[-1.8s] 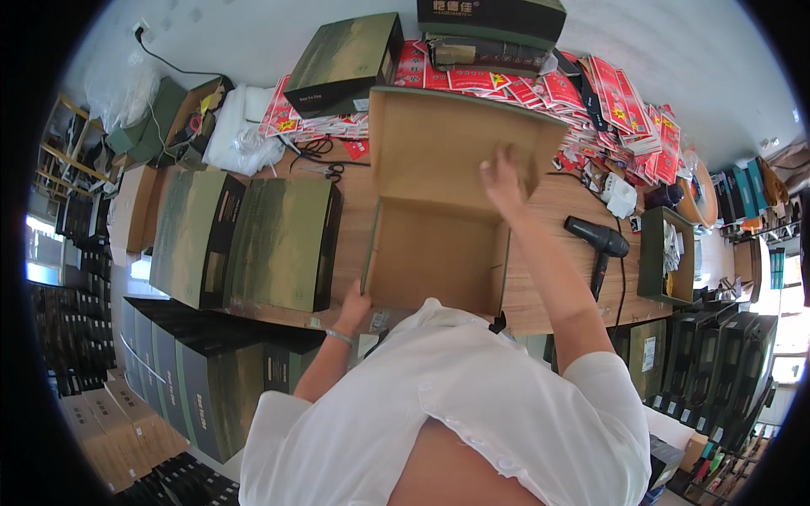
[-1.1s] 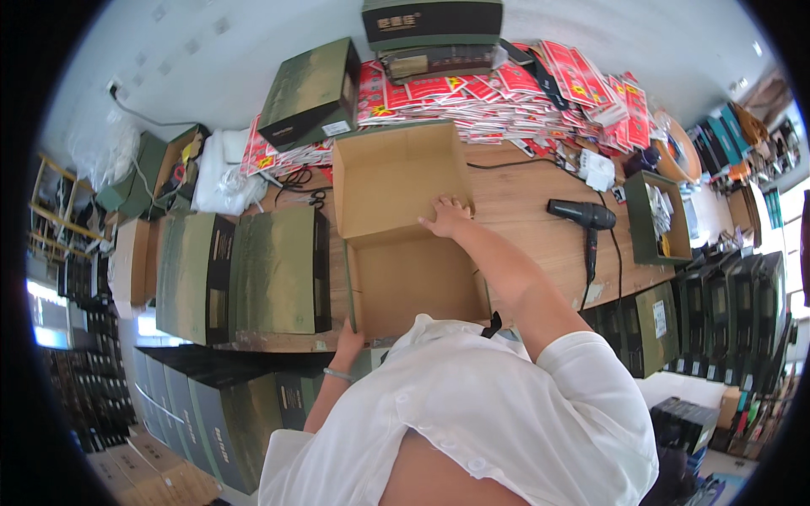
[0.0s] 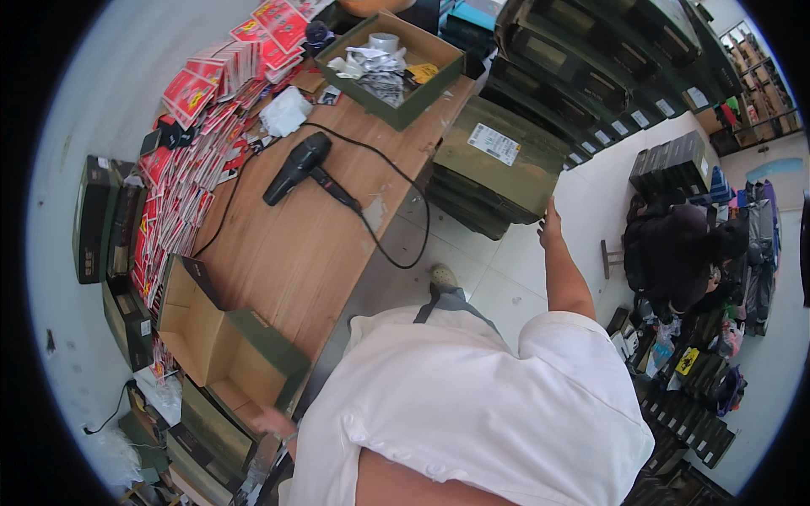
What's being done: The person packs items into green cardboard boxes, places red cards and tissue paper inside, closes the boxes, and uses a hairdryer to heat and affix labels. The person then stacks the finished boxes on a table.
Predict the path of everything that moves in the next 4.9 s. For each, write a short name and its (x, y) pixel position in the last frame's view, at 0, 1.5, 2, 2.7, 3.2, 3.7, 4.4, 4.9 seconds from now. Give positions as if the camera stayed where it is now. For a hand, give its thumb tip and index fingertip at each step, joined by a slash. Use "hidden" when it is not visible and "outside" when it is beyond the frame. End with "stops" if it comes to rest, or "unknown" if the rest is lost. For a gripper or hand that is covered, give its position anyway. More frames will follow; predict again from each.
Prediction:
green shoe box with white labels: (497, 159) (377, 213) (310, 260) (288, 267) (290, 231) (300, 223) (256, 213) (256, 213)
black hairdryer: (301, 164) (301, 164) (308, 160) (314, 132) (302, 121) stops
left hand: (260, 402)/(246, 409) (304, 301)/(283, 293) (278, 289)/(251, 292) (269, 293)/(241, 309) (326, 248)/(319, 258) (271, 298)/(287, 292) (248, 290)/(254, 278) (297, 302)/(293, 292)
right hand: (547, 197)/(549, 210) (461, 235)/(450, 214) (338, 190)/(335, 179) (362, 161)/(359, 145) (321, 197)/(320, 172) (357, 176)/(364, 192) (301, 197)/(299, 191) (321, 257)/(315, 254)

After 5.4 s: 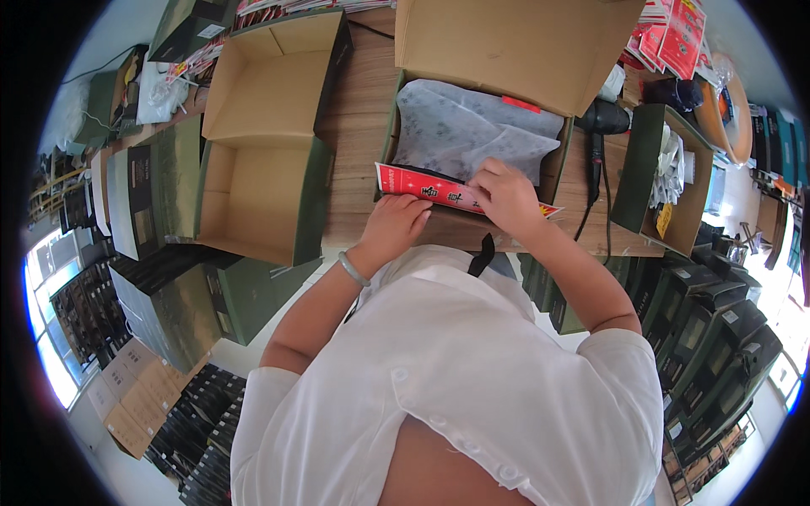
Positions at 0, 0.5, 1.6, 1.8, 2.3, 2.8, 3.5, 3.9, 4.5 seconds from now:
long red printed packet: (456, 194) (471, 166) (490, 173) (515, 167) (528, 197) (469, 218) (451, 216) (462, 218) (462, 218)
left hand: (424, 216)/(428, 206) (456, 223)/(444, 218) (479, 236)/(476, 222) (489, 244)/(477, 234) (488, 237)/(478, 229) (508, 242)/(513, 228) (436, 230)/(438, 223) (439, 218)/(437, 219) (442, 217)/(444, 207)
right hand: (474, 189)/(476, 189) (509, 184)/(515, 184) (532, 182)/(532, 176) (554, 189)/(554, 183) (552, 207)/(553, 204) (473, 208)/(477, 207) (468, 215)/(470, 215) (495, 197)/(496, 179) (489, 185)/(493, 176)

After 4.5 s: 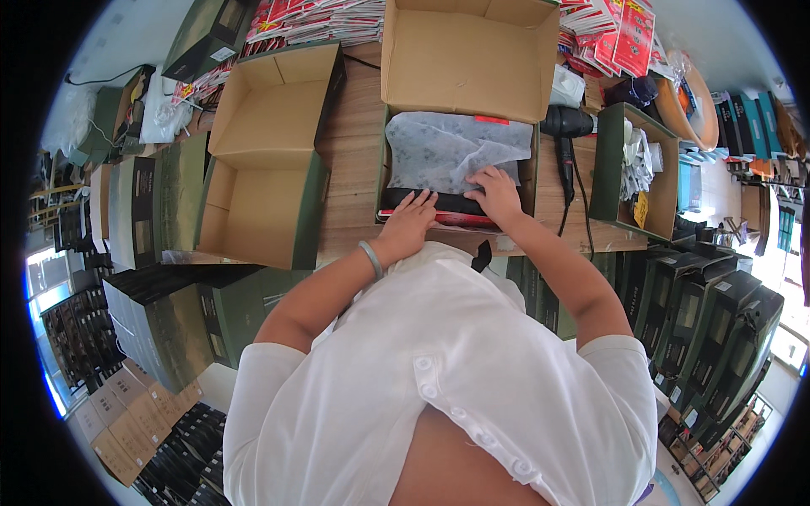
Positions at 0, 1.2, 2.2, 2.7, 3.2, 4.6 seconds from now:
black shoes wrapped in tissue paper: (456, 162) (458, 166) (454, 162) (452, 164) (453, 166) (411, 224)
long red printed packet: (453, 220) (453, 220) (443, 217) (443, 213) (443, 216) (431, 206)
left hand: (431, 224)/(432, 216) (428, 211)/(433, 209) (430, 225)/(434, 226) (433, 228)/(436, 223) (431, 222)/(432, 218) (423, 248)/(425, 236)
right hand: (471, 192)/(475, 184) (454, 230)/(462, 198) (456, 230)/(452, 210) (459, 218)/(455, 197) (455, 226)/(444, 211) (441, 187)/(457, 161)

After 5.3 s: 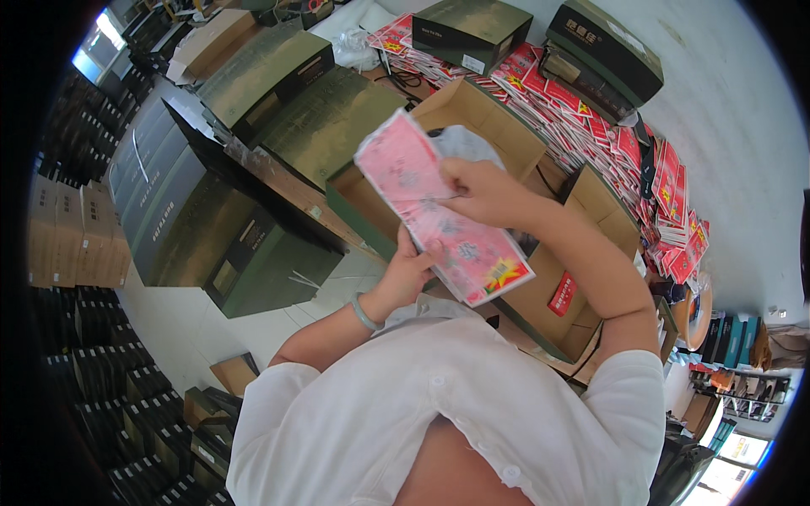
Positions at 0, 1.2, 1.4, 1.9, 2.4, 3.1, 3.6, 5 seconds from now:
green cardboard shoe box: (437, 145) (437, 145) (437, 145) (437, 145) (437, 145) (437, 145) (437, 145) (441, 194)
black shoes wrapped in tissue paper: (468, 154) (425, 198) (431, 206) (444, 211) (444, 211) (444, 211) (444, 211) hidden
long red printed packet: (443, 209) (399, 233) (417, 240) (417, 240) (417, 240) (417, 240) (417, 240) hidden
small red card: (563, 293) (563, 293) (563, 293) (563, 293) (555, 296) (504, 237) (503, 244) hidden
left hand: (440, 243)/(419, 212) (380, 218)/(387, 217) (411, 203)/(418, 185) (364, 210)/(366, 190) (365, 233)/(344, 207) (415, 239)/(422, 220) (416, 240)/(426, 221) (383, 219)/(376, 207)
right hand: (442, 205)/(458, 188) (445, 232)/(451, 209) (438, 253)/(445, 220) (507, 261)/(524, 246) (549, 302)/(558, 305) (496, 262)/(521, 242) (508, 280)/(508, 255) (484, 264)/(509, 248)

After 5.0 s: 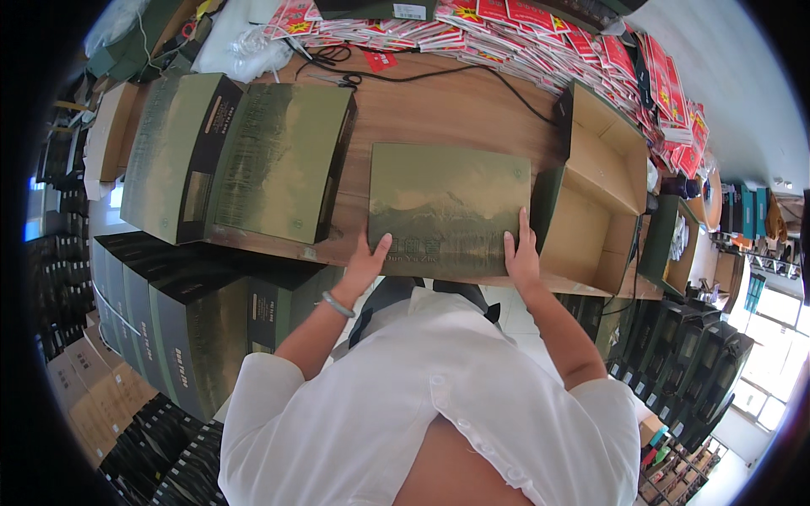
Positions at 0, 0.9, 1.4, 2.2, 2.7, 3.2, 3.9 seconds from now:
green cardboard shoe box: (449, 209) (378, 141) (383, 152) stops
green shoe box with white labels: (589, 209) (589, 209) (599, 212) (546, 209) (551, 207) (507, 165) (565, 198)
black hairdryer: (651, 202) (651, 202) (651, 202) (651, 202) (651, 202) (651, 202) (626, 194)
left hand: (387, 237)/(370, 220) (355, 240)/(376, 228) (477, 254)/(464, 238) (456, 226)/(448, 219) (506, 235)/(484, 207) (503, 154)/(465, 126) (573, 270)/(597, 209)
right hand: (507, 236)/(527, 209) (354, 249)/(343, 199) (614, 176)/(630, 170) (622, 224)/(630, 214) (601, 257)/(589, 254) (617, 245)/(627, 240) (618, 224)/(615, 223)

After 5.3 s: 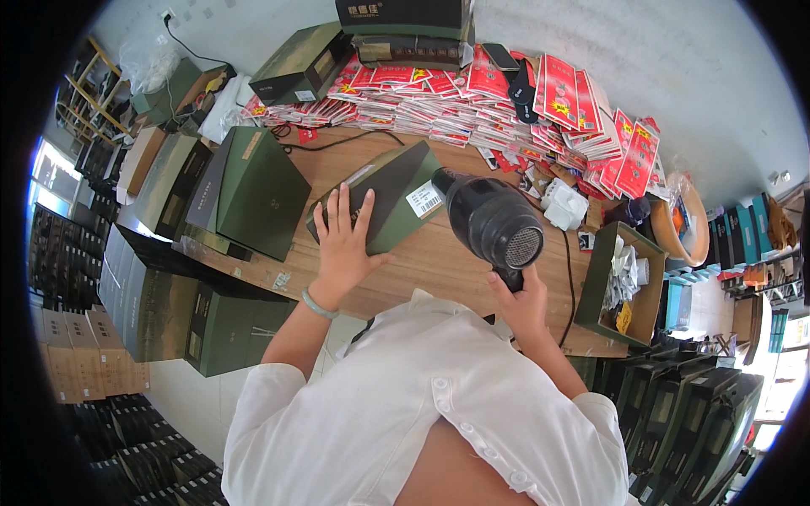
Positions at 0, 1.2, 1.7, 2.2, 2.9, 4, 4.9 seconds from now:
black hairdryer: (494, 220) (492, 232) (497, 227) (495, 220) (489, 193) (481, 216) (497, 192)
left hand: (385, 251)/(372, 192) (370, 234)/(353, 183) stops
right hand: (489, 274)/(509, 252) (491, 290)/(506, 274) (495, 288)/(515, 268) (493, 282)/(510, 266) (487, 260)/(508, 244) (484, 279)/(501, 258) (497, 255)/(513, 240)

